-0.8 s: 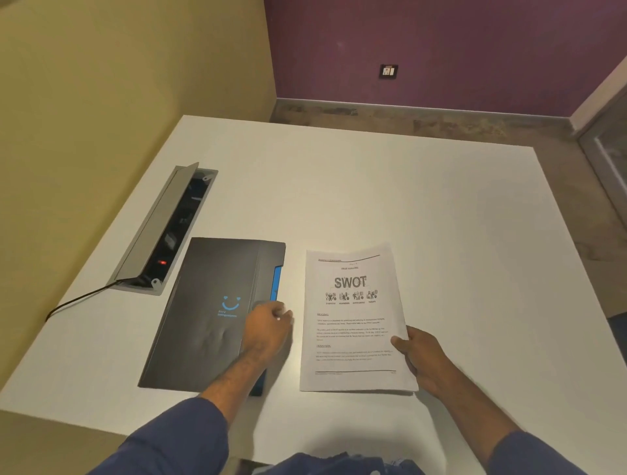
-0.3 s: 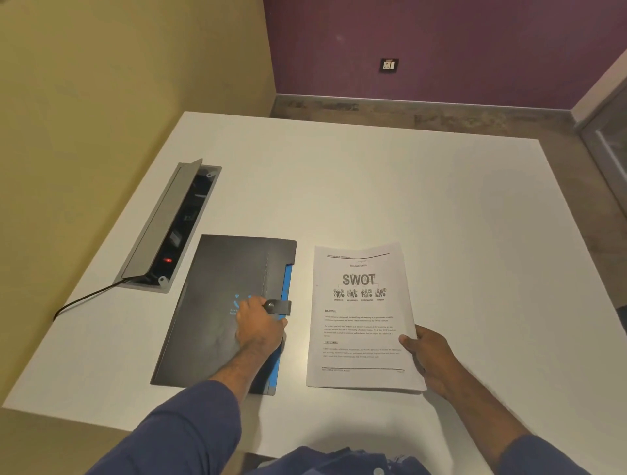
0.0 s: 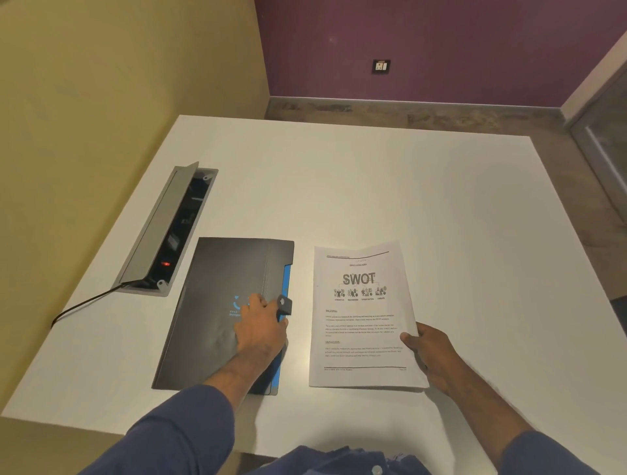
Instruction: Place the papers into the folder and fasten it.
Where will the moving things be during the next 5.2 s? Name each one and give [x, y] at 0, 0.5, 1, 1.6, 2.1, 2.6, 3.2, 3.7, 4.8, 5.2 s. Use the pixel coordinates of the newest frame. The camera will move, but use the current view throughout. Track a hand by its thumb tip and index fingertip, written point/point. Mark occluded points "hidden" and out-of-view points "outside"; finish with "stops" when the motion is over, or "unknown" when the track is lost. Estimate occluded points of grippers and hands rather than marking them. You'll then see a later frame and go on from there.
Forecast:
black expanding folder with blue dividers: [226, 313] [229, 309] [273, 285] [315, 298] [333, 299] [323, 303] [324, 299] [330, 301] [342, 300] [344, 304]
stack of printed SWOT papers: [364, 316] [369, 305] [383, 209] [336, 247] [327, 261] [318, 272] [326, 286] hidden hidden hidden
left hand: [286, 317]/[274, 305] [276, 313]/[276, 290] [267, 267]/[268, 257] [303, 265]/[302, 255] [318, 273]/[319, 252] [312, 275]/[308, 239] [316, 273]/[313, 239] [363, 287]/[366, 257] [384, 269]/[380, 248] [372, 281]/[363, 252]
right hand: [403, 338]/[398, 329] [408, 330]/[401, 319] [427, 254]/[424, 233] [388, 261]/[363, 245] [339, 276]/[343, 262] [315, 281]/[325, 273] [372, 279]/[369, 262] [381, 269]/[379, 257] [401, 277]/[398, 269] [403, 285]/[398, 277]

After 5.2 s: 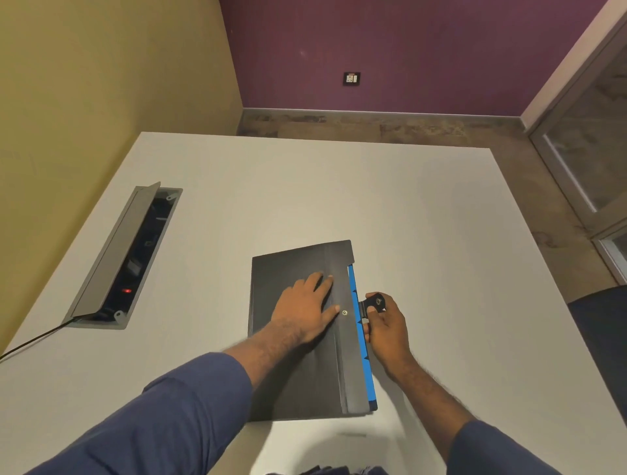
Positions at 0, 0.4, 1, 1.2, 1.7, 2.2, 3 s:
black expanding folder with blue dividers: [309, 331] [308, 333] [308, 334] [308, 334] [309, 333] [282, 329] [183, 332]
left hand: [339, 303]/[330, 272] [301, 351]/[285, 305] [303, 358]/[283, 305] [298, 348]/[267, 304] [287, 340]/[248, 331] [242, 336]/[223, 319] [140, 340]/[127, 322]
right hand: [370, 306]/[365, 297] [359, 330]/[353, 313] [346, 321]/[367, 317] [347, 321]/[365, 318] [348, 320]/[360, 322] [326, 320]/[332, 317] [228, 332]/[227, 329]

